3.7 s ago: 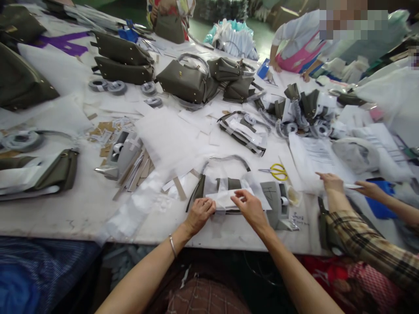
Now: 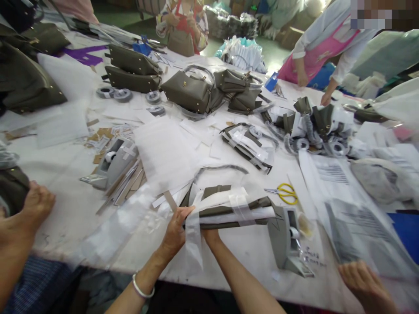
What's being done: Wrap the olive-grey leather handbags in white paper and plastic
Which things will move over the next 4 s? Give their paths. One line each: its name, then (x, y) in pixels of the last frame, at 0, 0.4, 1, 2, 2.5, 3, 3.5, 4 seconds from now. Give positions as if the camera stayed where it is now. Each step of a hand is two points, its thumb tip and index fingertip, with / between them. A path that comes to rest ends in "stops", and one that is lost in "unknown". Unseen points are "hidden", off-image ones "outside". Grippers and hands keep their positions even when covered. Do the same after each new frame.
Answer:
olive-grey handbag with white paper wrap: (226, 208) (239, 211) (236, 214) stops
translucent plastic wrapping strip: (194, 234) (216, 227) (210, 250) (209, 238) stops
left hand: (191, 222)/(194, 209) (201, 223)/(213, 211) (207, 223)/(218, 217) stops

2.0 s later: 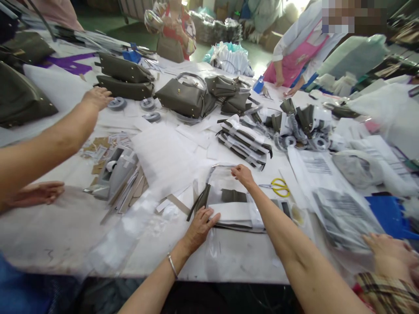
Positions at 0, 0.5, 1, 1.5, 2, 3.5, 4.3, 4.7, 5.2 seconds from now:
translucent plastic wrapping strip: (213, 235) (213, 241) (213, 240) (214, 239) (214, 239) (209, 241) (213, 200) stops
right hand: (233, 170)/(232, 172) (211, 191)/(212, 195) (214, 178)/(219, 179) (228, 179)/(227, 177) (219, 173)/(223, 175) (228, 180)/(229, 181) (225, 175)/(226, 174) (216, 174)/(223, 173) (241, 174)/(241, 175)

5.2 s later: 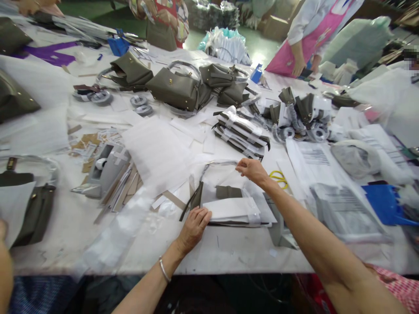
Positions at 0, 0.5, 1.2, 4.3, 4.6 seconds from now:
olive-grey handbag with white paper wrap: (228, 206) (229, 206) (230, 205) (220, 211) (220, 213)
left hand: (204, 220)/(212, 213) (204, 220)/(212, 214) (206, 219)/(215, 211) (179, 217)/(182, 204) (179, 218)/(182, 204)
right hand: (237, 168)/(238, 168) (234, 158)/(228, 158) (229, 171)/(226, 171) unknown

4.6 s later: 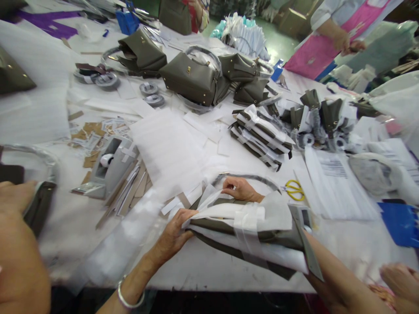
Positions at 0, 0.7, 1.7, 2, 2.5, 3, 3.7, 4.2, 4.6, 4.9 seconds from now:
olive-grey handbag with white paper wrap: (244, 230) (243, 232) (243, 230) (242, 227) (245, 235) (247, 219) (250, 210) (248, 211) (251, 215) (250, 215)
translucent plastic wrapping strip: hidden (212, 196) (210, 193) (208, 193) (208, 202) (213, 211) (229, 237) (223, 207) (231, 221) (227, 215)
left hand: (194, 231)/(198, 214) (194, 231)/(198, 214) (195, 232)/(201, 216) (194, 232)/(199, 216) (194, 230)/(199, 217) (208, 230)/(216, 221) (220, 217)/(232, 213) (221, 232)/(233, 227) (222, 234)/(236, 230) (221, 233)/(232, 225)

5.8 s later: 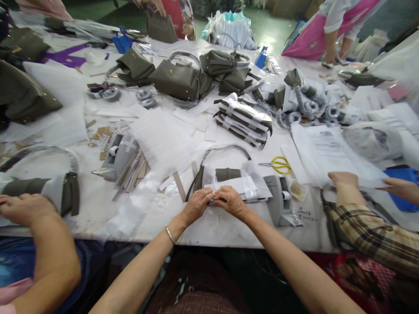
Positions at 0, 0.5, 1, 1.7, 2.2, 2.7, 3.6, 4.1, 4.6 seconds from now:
translucent plastic wrapping strip: (211, 188) (211, 188) (211, 203) (212, 204) (218, 214) (211, 185) stops
left hand: (206, 202)/(215, 196) (213, 202)/(215, 203) (212, 203)/(215, 204) (212, 202)/(215, 203) (211, 201)/(214, 203) (215, 202)/(213, 203) stops
right hand: (213, 201)/(215, 202) (216, 208)/(216, 209) (213, 227)/(212, 227) (217, 214)/(215, 205) (219, 219)/(218, 222) (214, 190)/(215, 192) (213, 186)/(215, 186) (270, 197)/(267, 196) unknown

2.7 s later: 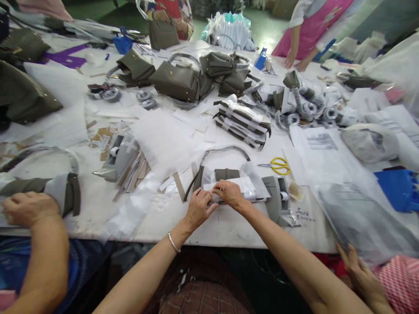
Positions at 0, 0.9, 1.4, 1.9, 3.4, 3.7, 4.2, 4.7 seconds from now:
left hand: (214, 202)/(212, 203) (215, 205)/(220, 197) (213, 206)/(219, 196) (213, 203)/(218, 195) (213, 209)/(217, 195) (213, 207)/(218, 194) (214, 205)/(218, 196) (223, 200)/(224, 194)
right hand: (213, 191)/(214, 193) (213, 186)/(215, 187) (268, 197)/(266, 197) unknown

